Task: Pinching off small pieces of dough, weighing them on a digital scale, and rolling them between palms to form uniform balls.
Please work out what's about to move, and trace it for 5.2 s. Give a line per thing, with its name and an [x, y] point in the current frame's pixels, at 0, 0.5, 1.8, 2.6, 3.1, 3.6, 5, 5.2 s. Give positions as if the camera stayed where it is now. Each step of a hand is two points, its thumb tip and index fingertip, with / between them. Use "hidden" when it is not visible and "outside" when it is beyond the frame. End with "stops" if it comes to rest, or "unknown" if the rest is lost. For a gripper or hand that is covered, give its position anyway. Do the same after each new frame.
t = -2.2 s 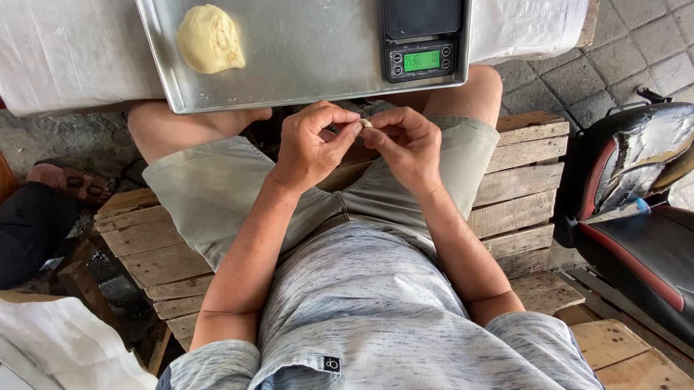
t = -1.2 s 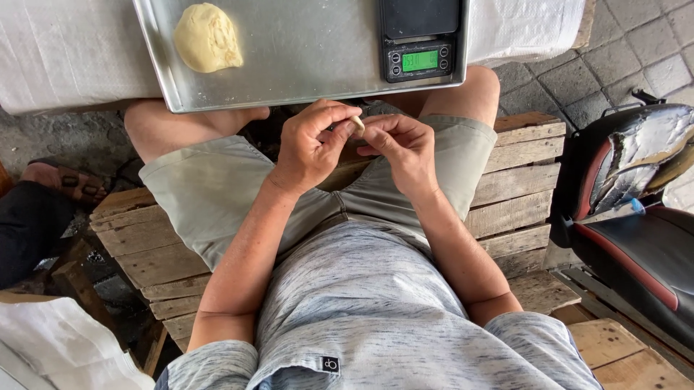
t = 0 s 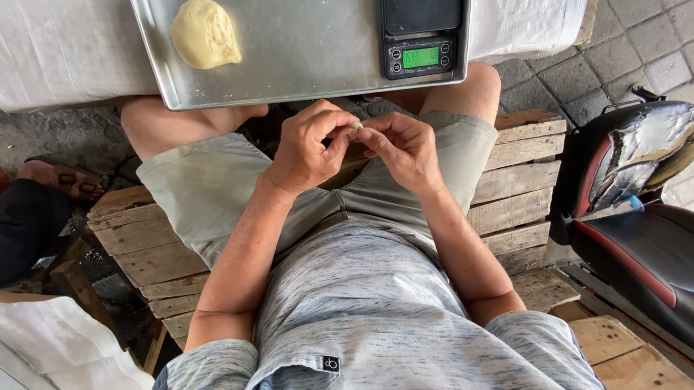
small piece of dough: [356, 127] [361, 117] [363, 115] [362, 121] stops
left hand: [354, 125]/[357, 121] [352, 114]/[356, 109] [354, 118]/[361, 115] [351, 125]/[354, 112] [354, 119]/[358, 110] [358, 130]/[360, 124] [351, 121]/[353, 115] [350, 129]/[354, 106]
right hand: [363, 131]/[361, 129] [366, 121]/[367, 117] [366, 121]/[369, 112] [363, 127]/[366, 111] [363, 127]/[361, 118] [367, 121]/[363, 121] [365, 122]/[367, 114] [369, 119]/[369, 113]

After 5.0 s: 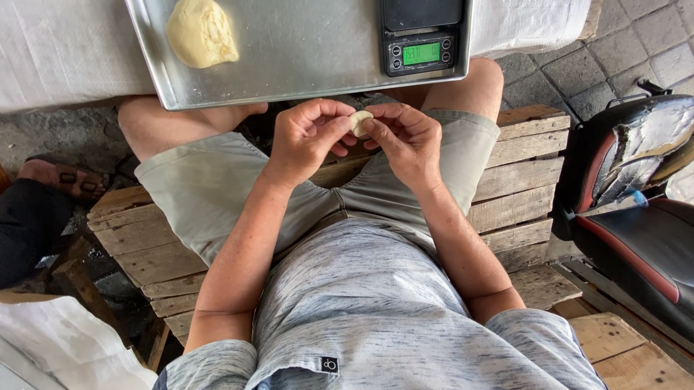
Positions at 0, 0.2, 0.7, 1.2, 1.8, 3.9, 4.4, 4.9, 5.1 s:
small piece of dough: [360, 122] [361, 122] [361, 129] [361, 128] [360, 125] hidden outside [362, 80] [357, 88]
left hand: [350, 120]/[352, 114] [349, 128]/[352, 104] [357, 128]/[356, 120] [357, 130]/[359, 122] [349, 121]/[353, 115] [321, 123]/[323, 109] [325, 121]/[328, 109] [354, 89]/[355, 71] [351, 89]/[351, 79]
right hand: [364, 121]/[366, 112] [368, 118]/[368, 112] [360, 140]/[360, 123] [367, 130]/[364, 124] [371, 127]/[364, 118] unknown

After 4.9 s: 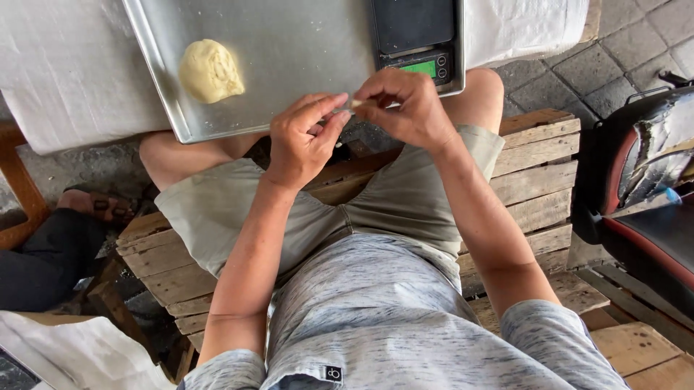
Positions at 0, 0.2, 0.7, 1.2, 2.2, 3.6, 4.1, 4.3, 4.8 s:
small piece of dough: [357, 103] [353, 110] [342, 119] [373, 81] [432, 7] [427, 6] [425, 5] [397, 43] [346, 133]
left hand: [346, 114]/[346, 98] [344, 115]/[343, 105] [330, 118]/[336, 112] [230, 72]/[238, 67] [206, 75]/[194, 46] [208, 71]/[196, 43] [202, 65]/[182, 35] [261, 94]/[252, 72] [336, 134]/[342, 124]
right hand: [353, 106]/[357, 101] [345, 115]/[351, 105] [340, 123]/[343, 116] [453, 1]/[446, 12] [534, 42]/[523, 37] outside outside/[430, 8] [405, 45]/[403, 50] [355, 129]/[347, 128]

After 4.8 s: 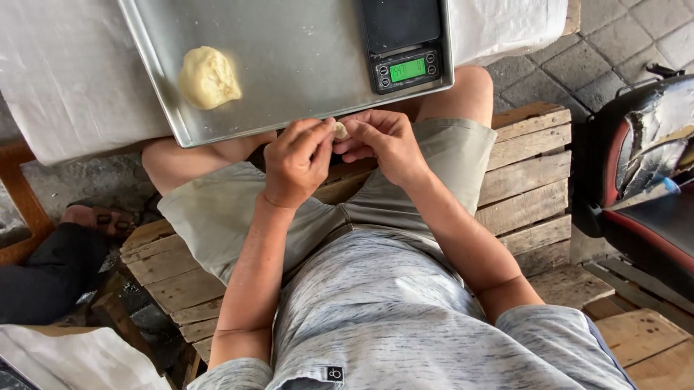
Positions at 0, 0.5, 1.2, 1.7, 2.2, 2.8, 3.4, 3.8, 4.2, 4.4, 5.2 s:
small piece of dough: [339, 130] [341, 138] [336, 137] [352, 141] [358, 144] [361, 149] [353, 148] [363, 150] [359, 159] [359, 162] [360, 169]
left hand: [329, 131]/[335, 120] [338, 139]/[336, 127] [338, 139]/[333, 128] [344, 146]/[346, 137] [349, 148]/[352, 136] [358, 153]/[357, 145] [352, 150]/[355, 141] [352, 150]/[358, 143] [362, 159]/[360, 148] [366, 160]/[364, 150] [370, 167]/[368, 159]
right hand: [348, 125]/[340, 126] [348, 136]/[344, 129] [350, 144]/[340, 133] [351, 149]/[351, 134] [360, 146]/[356, 132] [365, 155]/[364, 149] [359, 145]/[362, 146] [363, 154]/[355, 148] [360, 161]/[352, 161] [360, 163]/[355, 163] [356, 174]/[353, 173]

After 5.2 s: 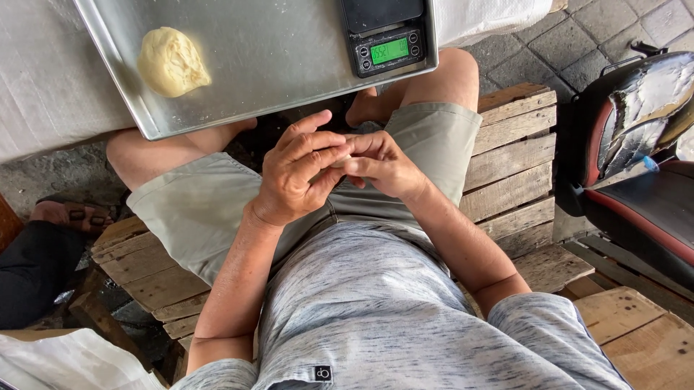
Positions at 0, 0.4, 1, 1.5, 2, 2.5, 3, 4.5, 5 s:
right hand: [337, 166]/[334, 166] [333, 171]/[334, 170] [330, 172]/[327, 170] [325, 171]/[332, 170] [334, 175]/[335, 173] [333, 167]/[333, 171] [332, 173]/[337, 168] [335, 170]/[331, 166] [330, 180]/[329, 173]

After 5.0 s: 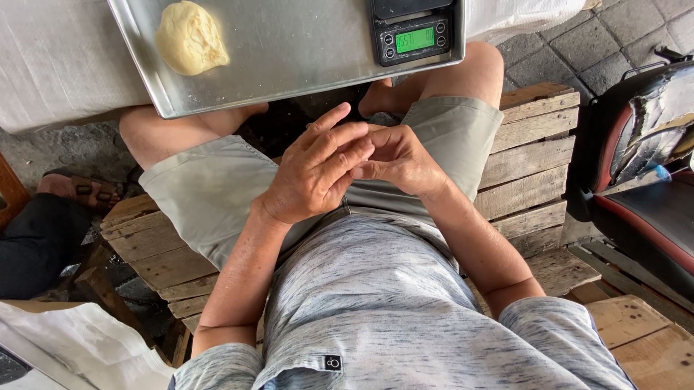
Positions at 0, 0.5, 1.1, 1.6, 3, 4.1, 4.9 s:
left hand: [365, 160]/[370, 145] [360, 158]/[369, 145] [366, 159]/[373, 146] [372, 159]/[376, 140] [379, 155]/[380, 137] [372, 154]/[371, 143] [374, 158]/[364, 151]
right hand: [350, 170]/[349, 163] [346, 170]/[345, 162] [349, 176]/[349, 162] [354, 170]/[347, 154] [359, 161]/[354, 149] [356, 168]/[351, 153] [354, 170]/[350, 154]

